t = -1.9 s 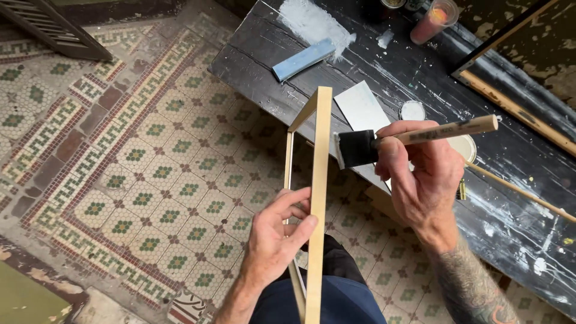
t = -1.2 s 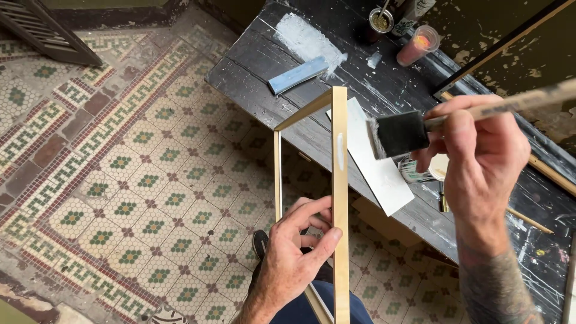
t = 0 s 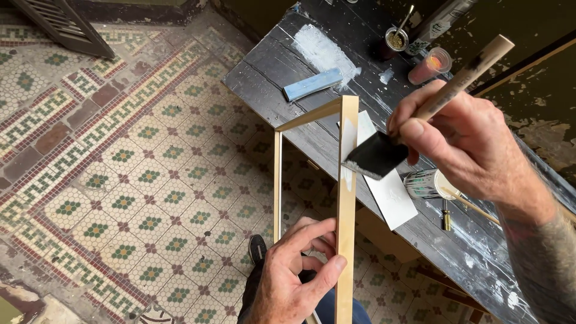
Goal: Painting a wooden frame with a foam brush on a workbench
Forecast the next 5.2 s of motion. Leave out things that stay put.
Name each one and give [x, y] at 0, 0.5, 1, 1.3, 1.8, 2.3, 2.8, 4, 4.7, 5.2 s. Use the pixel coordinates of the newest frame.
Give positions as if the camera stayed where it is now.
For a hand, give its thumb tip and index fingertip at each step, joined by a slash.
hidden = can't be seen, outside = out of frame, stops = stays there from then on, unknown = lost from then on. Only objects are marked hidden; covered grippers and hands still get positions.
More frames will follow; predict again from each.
light wooden frame: [347, 209] [350, 211] [353, 213] [357, 215] [357, 215] [359, 215] [362, 210] [363, 208] [361, 201] [356, 198]
black foam brush with wooden handle: [420, 113] [431, 44] [430, 51] [433, 38] [443, 58] [463, 46] [442, 131] [493, 135] [455, 279] [459, 227]
left hand: [340, 258]/[341, 225] [345, 264]/[345, 229] [346, 265]/[345, 230] [350, 268]/[348, 232] [352, 268]/[350, 234] [354, 268]/[353, 234] [358, 267]/[353, 231] [360, 267]/[355, 227] [359, 263]/[356, 220] [357, 262]/[353, 217]
right hand: [414, 117]/[400, 112] [426, 43]/[419, 48] [426, 38]/[416, 46] [433, 25]/[421, 37] [440, 44]/[425, 48] [464, 31]/[447, 39] [431, 136]/[417, 133] [466, 116]/[458, 101] [441, 279]/[419, 251] [423, 222]/[407, 198]

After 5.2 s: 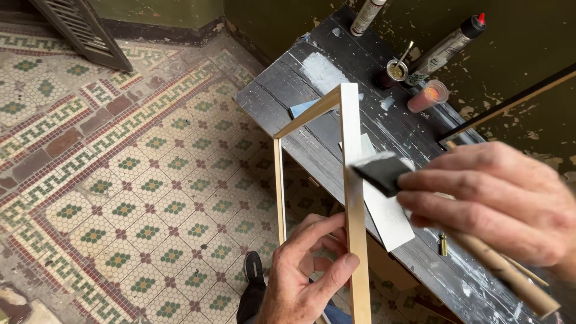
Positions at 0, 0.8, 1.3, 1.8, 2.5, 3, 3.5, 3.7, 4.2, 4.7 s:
light wooden frame: [355, 202] [356, 179] [360, 202] [353, 202] [361, 204] [358, 200] [359, 202] [356, 195] [359, 189] [356, 194]
black foam brush with wooden handle: [441, 225] [419, 254] [421, 118] [424, 5] [430, 46] [451, 85] [434, 30] [452, 71] [452, 209] [426, 240]
left hand: [353, 259]/[351, 220] [355, 256]/[353, 217] [356, 266]/[355, 222] [353, 268]/[351, 225] [359, 269]/[355, 225] [357, 265]/[354, 222] [358, 265]/[356, 222] [352, 260]/[349, 216] [354, 248]/[354, 201] [355, 253]/[350, 200]
right hand: [411, 221]/[397, 199] [414, 260]/[392, 235] [411, 144]/[399, 121] outside [424, 46]/[430, 32] [444, 88]/[435, 64] [436, 5]/[425, 26] [437, 83]/[437, 63] [419, 236]/[411, 225] [414, 231]/[400, 216]

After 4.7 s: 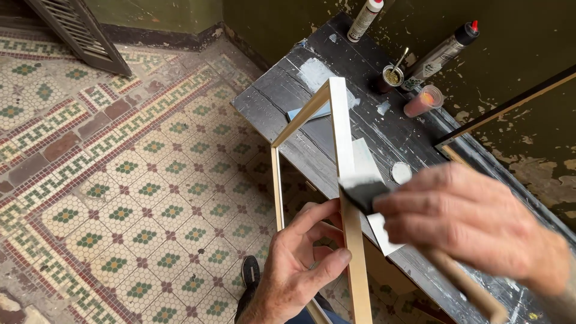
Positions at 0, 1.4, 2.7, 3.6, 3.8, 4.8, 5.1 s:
light wooden frame: [347, 196] [340, 192] [340, 191] [350, 184] [346, 190] [345, 192] [342, 193]
black foam brush with wooden handle: [414, 241] [433, 204] [423, 286] [412, 153] [412, 63] [389, 127] [415, 283]
left hand: [346, 255]/[343, 202] [311, 218]/[334, 184] [303, 221]/[333, 188] [314, 219]/[344, 188] [311, 214]/[338, 188] [307, 196]/[338, 181] [306, 189]/[335, 175]
right hand: [403, 233]/[389, 218] [404, 211]/[422, 207] [420, 304]/[395, 282] [404, 178]/[394, 169] [391, 83]/[398, 77] [388, 132]/[387, 123] [405, 288]/[392, 274]

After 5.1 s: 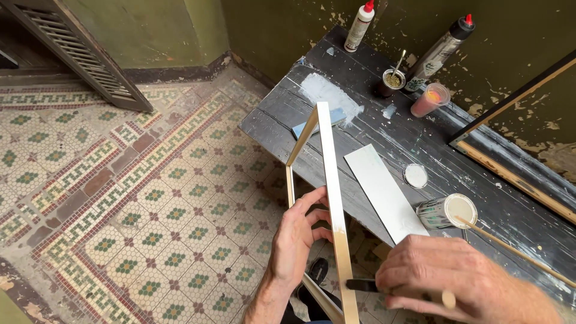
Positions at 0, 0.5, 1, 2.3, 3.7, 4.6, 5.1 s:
black foam brush with wooden handle: [396, 290] [395, 172] [389, 172] [370, 174] [385, 137] [341, 46] [371, 143]
left hand: [298, 205]/[329, 188] [300, 217]/[328, 197] [307, 217]/[340, 199] [303, 218]/[337, 200] [304, 227]/[338, 207] [296, 233]/[330, 214] [303, 223]/[337, 205]
right hand: [386, 295]/[375, 282] [376, 172]/[382, 166] [364, 181]/[371, 173] [371, 191]/[362, 185] [365, 147]/[371, 137] [345, 49]/[348, 44] [364, 149]/[365, 134]

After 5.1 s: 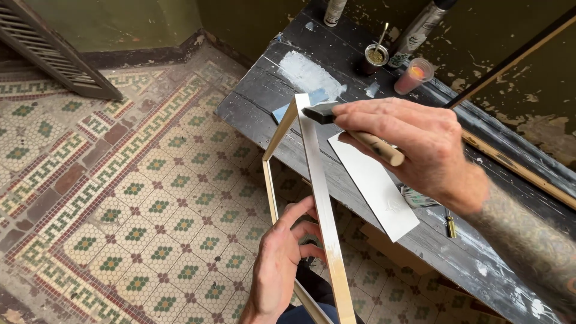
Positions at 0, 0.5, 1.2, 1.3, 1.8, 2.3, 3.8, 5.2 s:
light wooden frame: [322, 205] [337, 199] [310, 186] [298, 188] [279, 199] [281, 200] [308, 193] [316, 205]
black foam brush with wooden handle: [349, 131] [376, 120] [457, 254] [451, 229] [421, 208] [412, 207] [395, 235] [376, 249]
left hand: [280, 222]/[317, 197] [293, 219]/[330, 192] [274, 194]/[296, 174] [271, 195]/[287, 178] [265, 214]/[270, 194] [269, 214]/[270, 195] [294, 220]/[298, 184] [289, 224]/[307, 185]
right hand: [342, 138]/[342, 121] [371, 137]/[369, 123] [438, 264]/[444, 254] [440, 231]/[444, 227] [415, 202]/[416, 202] [409, 202]/[409, 201] [377, 236]/[380, 224] [369, 263]/[358, 246]

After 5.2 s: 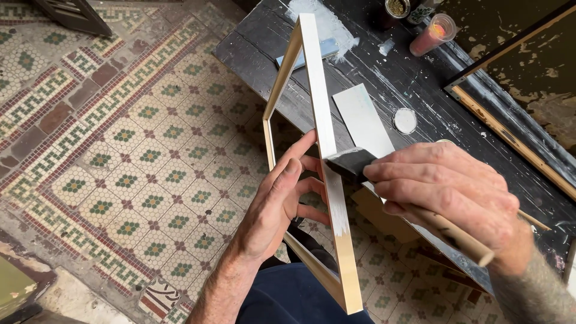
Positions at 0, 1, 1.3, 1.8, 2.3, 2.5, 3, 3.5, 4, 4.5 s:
light wooden frame: [328, 148] [320, 132] [321, 130] [321, 135] [317, 132] [314, 129] [314, 128] [317, 126] [320, 128] [326, 126]
black foam brush with wooden handle: [398, 198] [415, 306] [440, 263] [411, 276] [426, 294] [378, 311] [374, 313] [392, 314] [395, 253] [405, 230]
left hand: [297, 164]/[318, 129] [284, 135]/[310, 107] [283, 132]/[312, 105] [284, 131]/[316, 105] [280, 127]/[313, 104] [273, 128]/[305, 99] [277, 126]/[306, 97] [278, 127]/[306, 99] [282, 126]/[313, 100] [286, 122]/[321, 98]
right hand: [386, 213]/[377, 192] outside/[379, 307] [434, 297]/[411, 281] [397, 290]/[375, 272] [421, 314]/[399, 292] outside outside outside [394, 277]/[379, 265] [398, 254]/[388, 235]

